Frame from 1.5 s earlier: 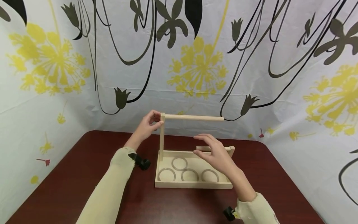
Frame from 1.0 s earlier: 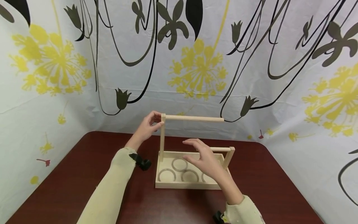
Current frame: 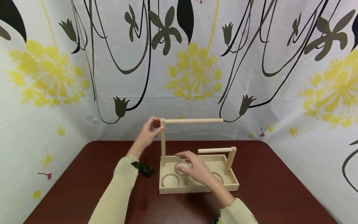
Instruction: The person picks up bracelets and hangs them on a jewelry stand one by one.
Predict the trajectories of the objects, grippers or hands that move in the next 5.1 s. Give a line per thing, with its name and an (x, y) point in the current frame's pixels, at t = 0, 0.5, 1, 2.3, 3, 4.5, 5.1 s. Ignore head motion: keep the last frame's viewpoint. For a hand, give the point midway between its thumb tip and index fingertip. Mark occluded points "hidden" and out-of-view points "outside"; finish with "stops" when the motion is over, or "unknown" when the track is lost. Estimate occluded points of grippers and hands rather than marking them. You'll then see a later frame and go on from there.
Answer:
translucent pale pink bracelet: (182, 168) (182, 168) (182, 168) (183, 168) (182, 168) (179, 159) (179, 154)
right hand: (179, 161) (183, 160) (188, 158) (185, 169) (186, 167) (179, 159) (179, 155)

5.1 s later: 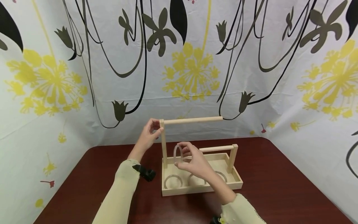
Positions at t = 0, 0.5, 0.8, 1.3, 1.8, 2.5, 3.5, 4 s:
translucent pale pink bracelet: (178, 154) (182, 150) (185, 147) (194, 142) (203, 139) (223, 128) (222, 123) (217, 122)
right hand: (179, 155) (183, 150) (186, 147) (196, 141) (206, 138) (225, 126) (225, 121) (221, 122)

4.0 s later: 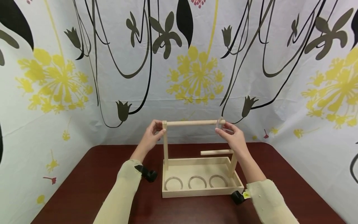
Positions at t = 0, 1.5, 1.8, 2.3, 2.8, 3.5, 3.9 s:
translucent pale pink bracelet: (220, 125) (202, 127) (200, 127) stops
right hand: (224, 125) (205, 126) (204, 127) (205, 128) (210, 129) (190, 145) (178, 158)

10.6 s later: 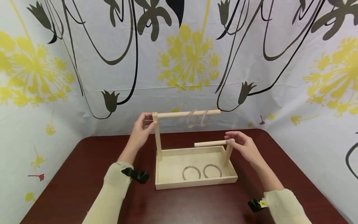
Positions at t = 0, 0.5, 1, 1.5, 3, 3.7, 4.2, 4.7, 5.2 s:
translucent pale pink bracelet: (191, 174) (191, 174) (191, 174) (191, 174) (191, 173) (186, 149) (199, 143) (210, 145) (213, 147)
left hand: (159, 119) (158, 123) (165, 136) (184, 155) (193, 172) (186, 150) (197, 145) (208, 147) (210, 149)

